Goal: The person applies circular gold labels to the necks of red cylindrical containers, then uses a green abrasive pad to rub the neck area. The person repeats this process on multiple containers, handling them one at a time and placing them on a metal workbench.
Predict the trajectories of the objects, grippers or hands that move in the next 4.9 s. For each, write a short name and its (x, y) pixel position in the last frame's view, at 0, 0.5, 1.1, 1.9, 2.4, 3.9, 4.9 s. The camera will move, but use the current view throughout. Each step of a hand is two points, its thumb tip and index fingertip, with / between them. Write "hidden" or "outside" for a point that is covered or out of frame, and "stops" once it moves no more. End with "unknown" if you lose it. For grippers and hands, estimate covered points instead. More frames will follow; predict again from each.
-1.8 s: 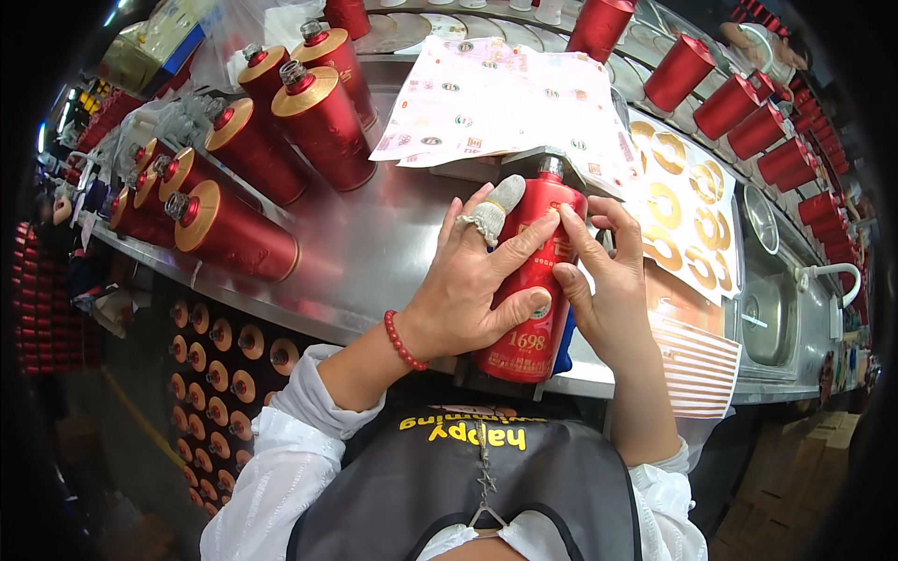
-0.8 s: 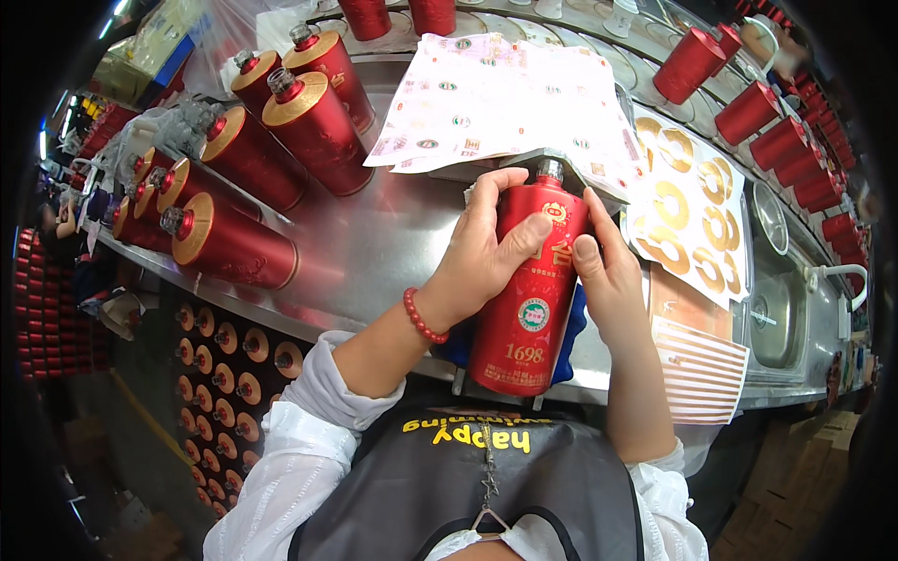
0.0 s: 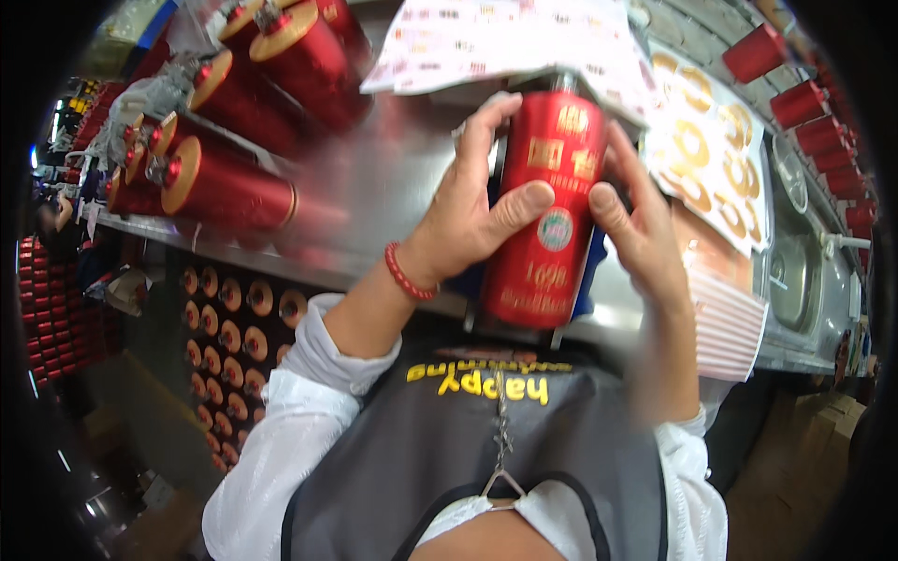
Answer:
dark green rounded pad: hidden hidden hidden (454, 231) (452, 226) (463, 250) (476, 257)
dark green pad: hidden hidden hidden hidden (499, 297) (615, 289) (606, 278)
left hand: (545, 194)/(511, 106) (534, 303)/(506, 142) (534, 158)/(509, 105) (461, 185)/(442, 154) (449, 236)/(445, 195) (485, 245)/(482, 207) (485, 253)/(488, 217)
right hand: (596, 186)/(606, 132) (560, 292)/(604, 166) (592, 177)/(612, 135) (557, 193)/(551, 181) (527, 297)/(507, 285) (615, 274)/(622, 242) (585, 284)/(604, 262)

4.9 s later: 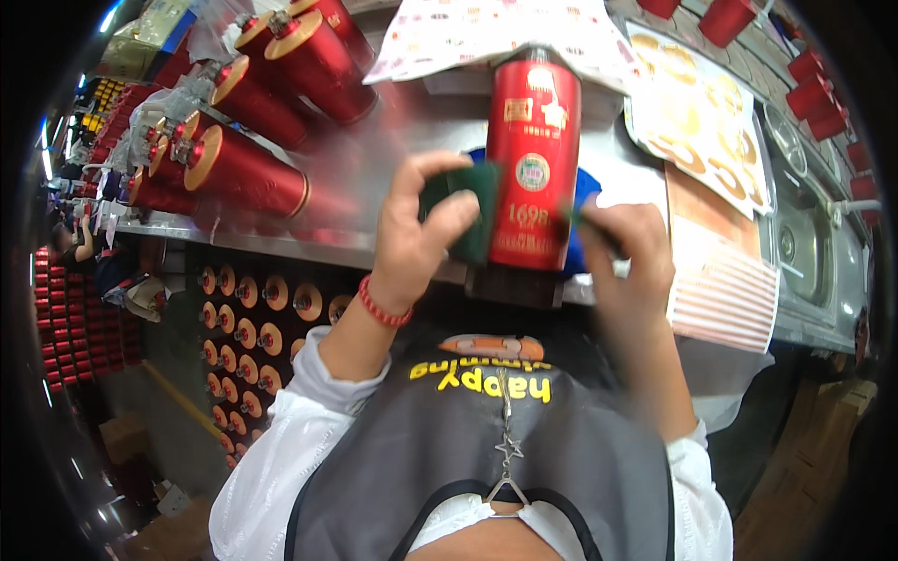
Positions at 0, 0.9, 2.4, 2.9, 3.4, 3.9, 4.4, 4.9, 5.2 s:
dark green rounded pad: (464, 210) (449, 153) (430, 181) stops
dark green pad: (596, 229) (590, 169) hidden hidden hidden hidden hidden hidden hidden
thin gold strip label: hidden hidden (536, 277) (524, 260) stops
left hand: (473, 207)/(474, 174) (445, 137)/(446, 117) (526, 276)/(511, 258) (496, 248)/(484, 252) (490, 244)/(478, 251) stops
right hand: (576, 237)/(592, 211) (609, 144)/(614, 136) (555, 286)/(568, 273) (550, 263)/(580, 271) (536, 262)/(574, 270) (543, 264)/(578, 271) (538, 264)/(578, 272) (547, 264)/(582, 273) (540, 265)/(576, 276)

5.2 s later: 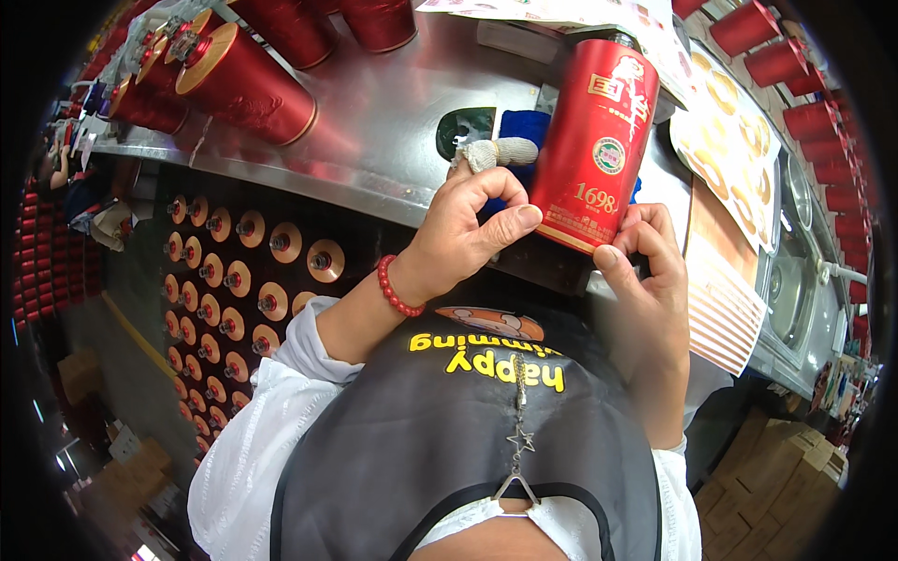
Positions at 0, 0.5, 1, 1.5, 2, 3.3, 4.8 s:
red bottle with gold lettering: (596, 143) (596, 143) (596, 143) (596, 143) (598, 138) (584, 139) (577, 136)
thin gold strip label: (567, 240) (568, 239) (574, 239) (579, 242) (594, 251) (604, 253) (580, 242)
left hand: (532, 214)/(514, 217) (537, 218)/(520, 220) (519, 258)/(533, 208) (520, 256)/(546, 242) (570, 254)/(608, 226) (547, 256)/(566, 273) (519, 250)/(538, 265)
right hand: (589, 251)/(618, 270) (600, 250)/(623, 265) (605, 252)/(626, 266) (626, 238)/(617, 261) (601, 262)/(616, 269) (625, 269)/(633, 279) (614, 261)/(621, 272)

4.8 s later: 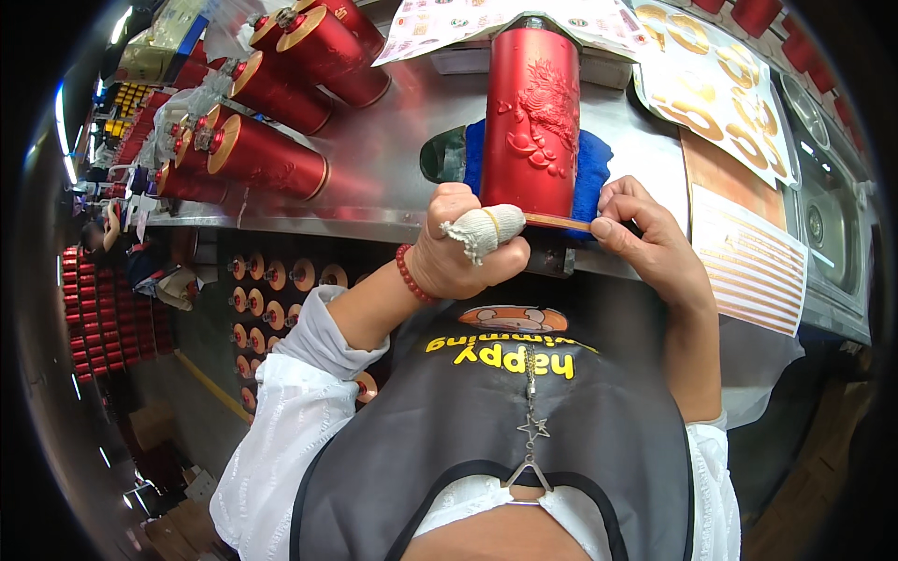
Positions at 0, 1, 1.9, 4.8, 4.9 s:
red bottle with gold lettering: (530, 126) (528, 124) (529, 125) (213, 234) (209, 209)
dark green pad: hidden hidden hidden (643, 183) (618, 155)
thin gold strip label: (554, 222) (567, 225) (544, 222) (268, 257) (248, 231)
left hand: (503, 243)/(517, 252) (533, 250)/(550, 240) (527, 212)/(500, 136) (145, 215)/(159, 201) (157, 196)/(159, 195)
right hand: (592, 230)/(610, 242) (584, 229)/(601, 235) (587, 257)/(567, 220) (659, 145)/(642, 116) (626, 116)/(611, 88)

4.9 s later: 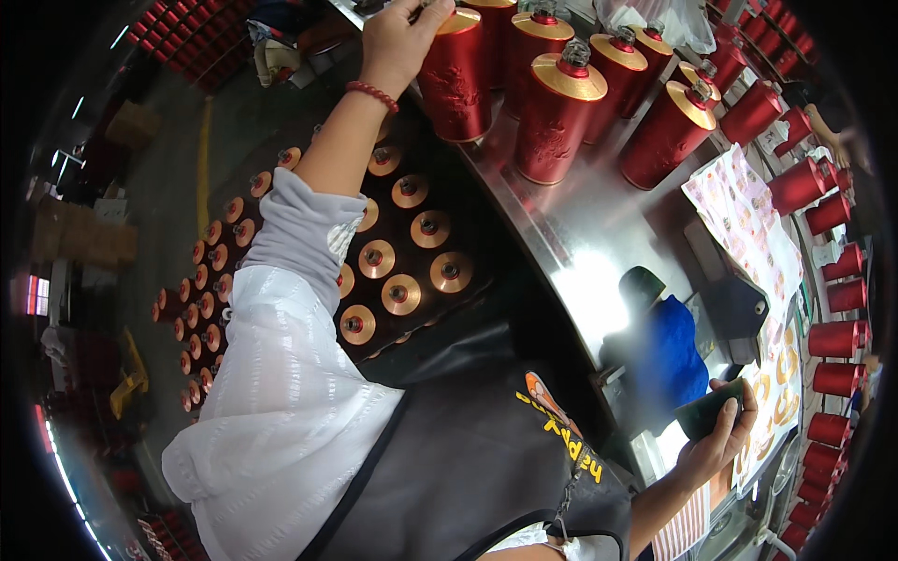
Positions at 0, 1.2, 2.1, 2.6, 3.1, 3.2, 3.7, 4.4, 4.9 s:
red bottle with gold lettering: (453, 73) (489, 62) stops
red embossed bottle: hidden (820, 215) (684, 269) (658, 266) (652, 262) (655, 264) (660, 267) (685, 283) (684, 280)
dark green rounded pad: (641, 289) (650, 292) (679, 281) (697, 273) (697, 273) (697, 273) (697, 273) hidden hidden
dark green pad: (709, 410) hidden hidden hidden hidden hidden hidden hidden (757, 345)
gold ring label: hidden hidden hidden (754, 455) (754, 455) (754, 455) (755, 459) (783, 395) (784, 281)
left hand: (441, 4)/(435, 3) (623, 304)/(654, 287) (678, 289)/(674, 193) (660, 277)/(648, 171) (653, 269)/(641, 165) (655, 274)/(646, 168) (660, 277)/(654, 171) (677, 317)/(693, 228) (666, 324)/(683, 245)
right hand: (734, 402)/(743, 380) (841, 193)/(851, 202) (753, 310)/(764, 288) (750, 476)/(752, 467) (749, 472)/(749, 482) (752, 468)/(750, 482) (757, 475)/(758, 480) (779, 409)/(771, 416) (792, 294)/(779, 274)

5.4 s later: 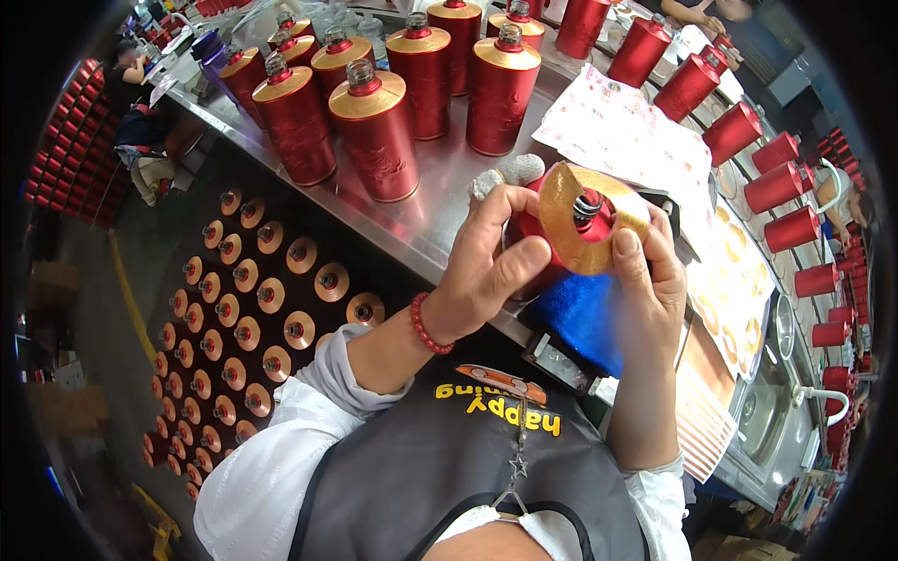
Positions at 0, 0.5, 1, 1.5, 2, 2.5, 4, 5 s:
red embossed bottle: (547, 245) (548, 230) (557, 225) (559, 222) (562, 222) (566, 223) (566, 207) (567, 208)
gold ring label: (582, 220) (568, 231) (575, 223) (576, 219) (578, 219) (579, 224) (576, 202) (575, 199)
left hand: (549, 251)/(541, 206) (534, 228)/(531, 169) (544, 231)/(540, 171) (548, 220)/(545, 166) (559, 217)/(553, 167) (552, 200)/(555, 165) (563, 250)/(580, 240) (567, 243)/(562, 232)
right hand: (617, 236)/(602, 219) (622, 210)/(591, 205) (595, 232)/(597, 205) (598, 226)/(599, 202) (598, 227)/(601, 205) (593, 231)/(602, 206) (600, 197)/(601, 195) (593, 205)/(603, 197)

